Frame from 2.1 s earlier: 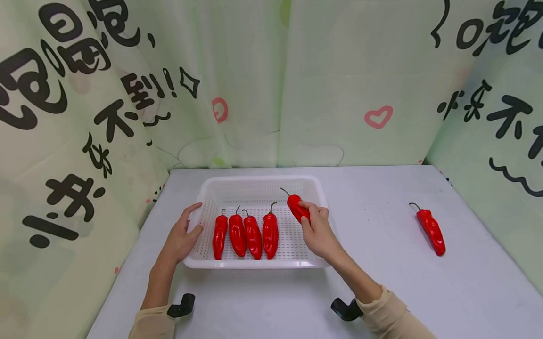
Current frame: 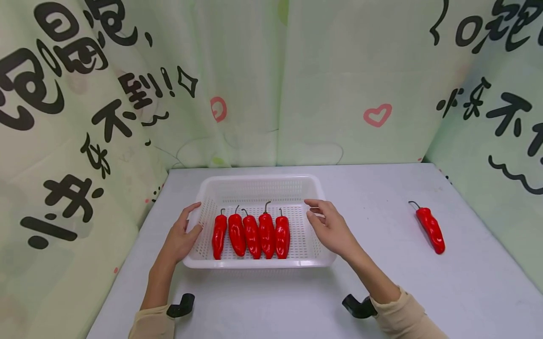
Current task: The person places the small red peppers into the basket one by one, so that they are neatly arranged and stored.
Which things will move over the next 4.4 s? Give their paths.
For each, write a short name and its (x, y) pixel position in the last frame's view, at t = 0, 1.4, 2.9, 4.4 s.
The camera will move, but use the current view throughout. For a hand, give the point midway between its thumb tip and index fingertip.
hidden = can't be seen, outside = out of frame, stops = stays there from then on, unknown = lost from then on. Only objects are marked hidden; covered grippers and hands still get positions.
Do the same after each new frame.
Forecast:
right hand: (313, 208) (352, 217) (390, 215) (429, 214)

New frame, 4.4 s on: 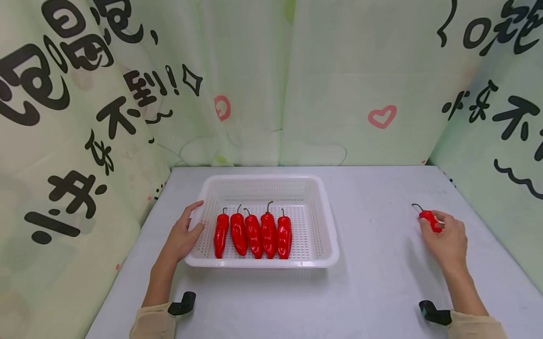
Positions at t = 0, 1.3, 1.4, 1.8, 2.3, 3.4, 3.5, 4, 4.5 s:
small red pepper: (433, 226) (433, 225) (433, 225) (433, 225) (433, 225) (429, 216) (429, 215) (421, 206) (415, 201)
right hand: (433, 217) (434, 219) (434, 218) (434, 219) (436, 220) (432, 213) (431, 212) (423, 203) (417, 198)

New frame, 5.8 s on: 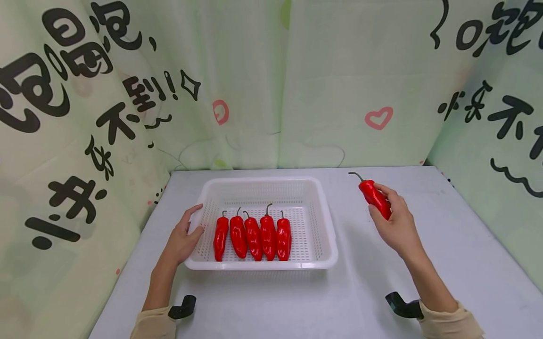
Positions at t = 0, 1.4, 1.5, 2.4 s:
small red pepper: (376, 200) (330, 212) (329, 212) (298, 236)
right hand: (378, 197) (333, 210) (332, 210) (329, 212)

